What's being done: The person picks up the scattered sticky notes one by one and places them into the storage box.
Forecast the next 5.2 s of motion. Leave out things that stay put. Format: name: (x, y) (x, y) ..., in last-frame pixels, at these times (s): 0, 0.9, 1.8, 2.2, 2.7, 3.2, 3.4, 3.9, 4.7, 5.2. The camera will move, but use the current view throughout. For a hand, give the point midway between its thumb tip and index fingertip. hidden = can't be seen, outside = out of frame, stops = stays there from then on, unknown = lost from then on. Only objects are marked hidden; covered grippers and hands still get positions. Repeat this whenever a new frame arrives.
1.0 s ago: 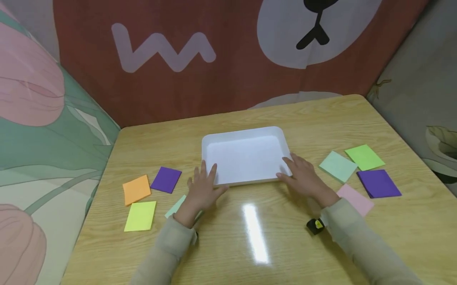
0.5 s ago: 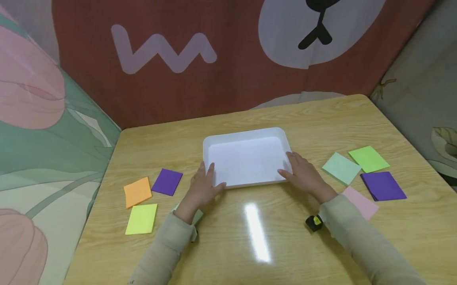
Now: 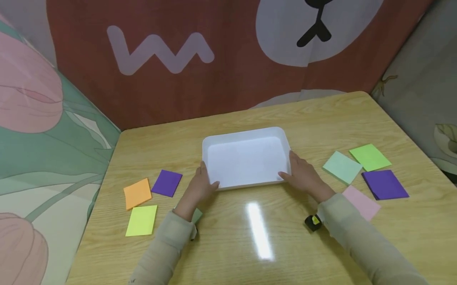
white plastic storage tray: (247, 158) (253, 174) (255, 182) (255, 186) (256, 191) (256, 195) stops
left hand: (211, 172) (212, 188) (213, 197) (214, 202) (216, 208) (216, 212) (210, 213) (197, 221) (197, 217) (196, 216)
right hand: (289, 162) (297, 178) (307, 183) (309, 185) (310, 188) stops

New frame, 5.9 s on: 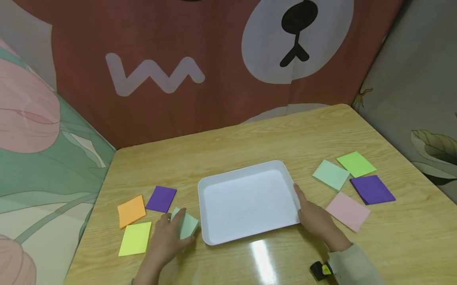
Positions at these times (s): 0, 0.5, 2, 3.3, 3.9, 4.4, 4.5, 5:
mint green sticky note pad: (184, 224) (183, 221) (203, 213) (214, 211) (217, 211) (220, 211) stops
left hand: (191, 224) (190, 221) (210, 213) (221, 212) (224, 213) (226, 213) stops

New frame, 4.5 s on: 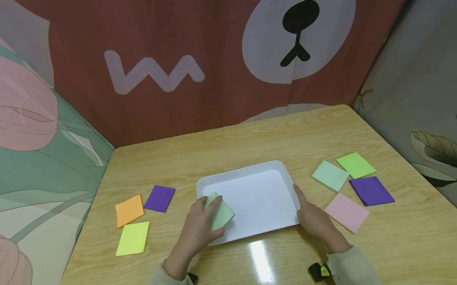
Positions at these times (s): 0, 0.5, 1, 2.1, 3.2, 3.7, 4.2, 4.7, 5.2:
mint green sticky note pad: (218, 211) (221, 212) (224, 213) (227, 215) (228, 218) stops
left hand: (225, 213) (228, 214) (230, 215) (234, 218) (235, 221) stops
right hand: (301, 197) (300, 197) (300, 197) (300, 197) (301, 198) (301, 197) (297, 195) (296, 189) (297, 186)

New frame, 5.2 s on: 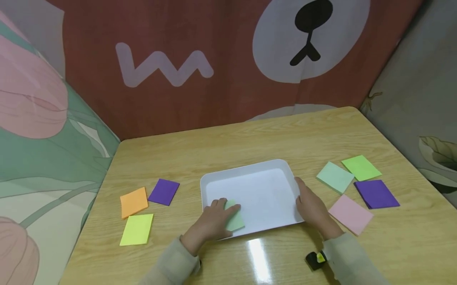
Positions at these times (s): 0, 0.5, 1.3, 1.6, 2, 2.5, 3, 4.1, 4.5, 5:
left hand: (239, 220) (242, 217) (217, 210) (204, 209) (191, 211) (180, 212) (171, 212) (158, 215) (154, 217) (149, 218)

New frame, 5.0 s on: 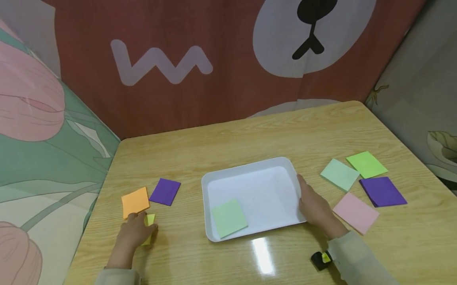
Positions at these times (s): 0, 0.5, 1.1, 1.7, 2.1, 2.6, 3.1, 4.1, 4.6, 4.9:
yellow sticky note pad: (140, 230) (141, 229) (141, 230) (144, 231) (147, 228) (153, 226) (161, 223) (177, 218) (183, 216) (191, 212)
left hand: (151, 219) (148, 220) (149, 221) (153, 220) (155, 219) (160, 216) (168, 214) (186, 210) (192, 209) (201, 206)

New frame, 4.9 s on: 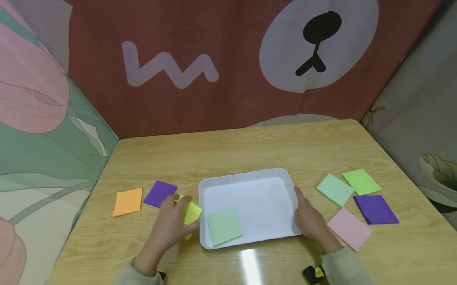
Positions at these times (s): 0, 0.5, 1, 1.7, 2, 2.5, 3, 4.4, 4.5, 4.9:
yellow sticky note pad: (186, 215) (195, 213) (203, 211) (211, 211) (215, 213) (222, 214) (225, 217) (226, 223) stops
left hand: (197, 211) (204, 210) (211, 211) (220, 216) (224, 218) (231, 220) (233, 223) (234, 229) stops

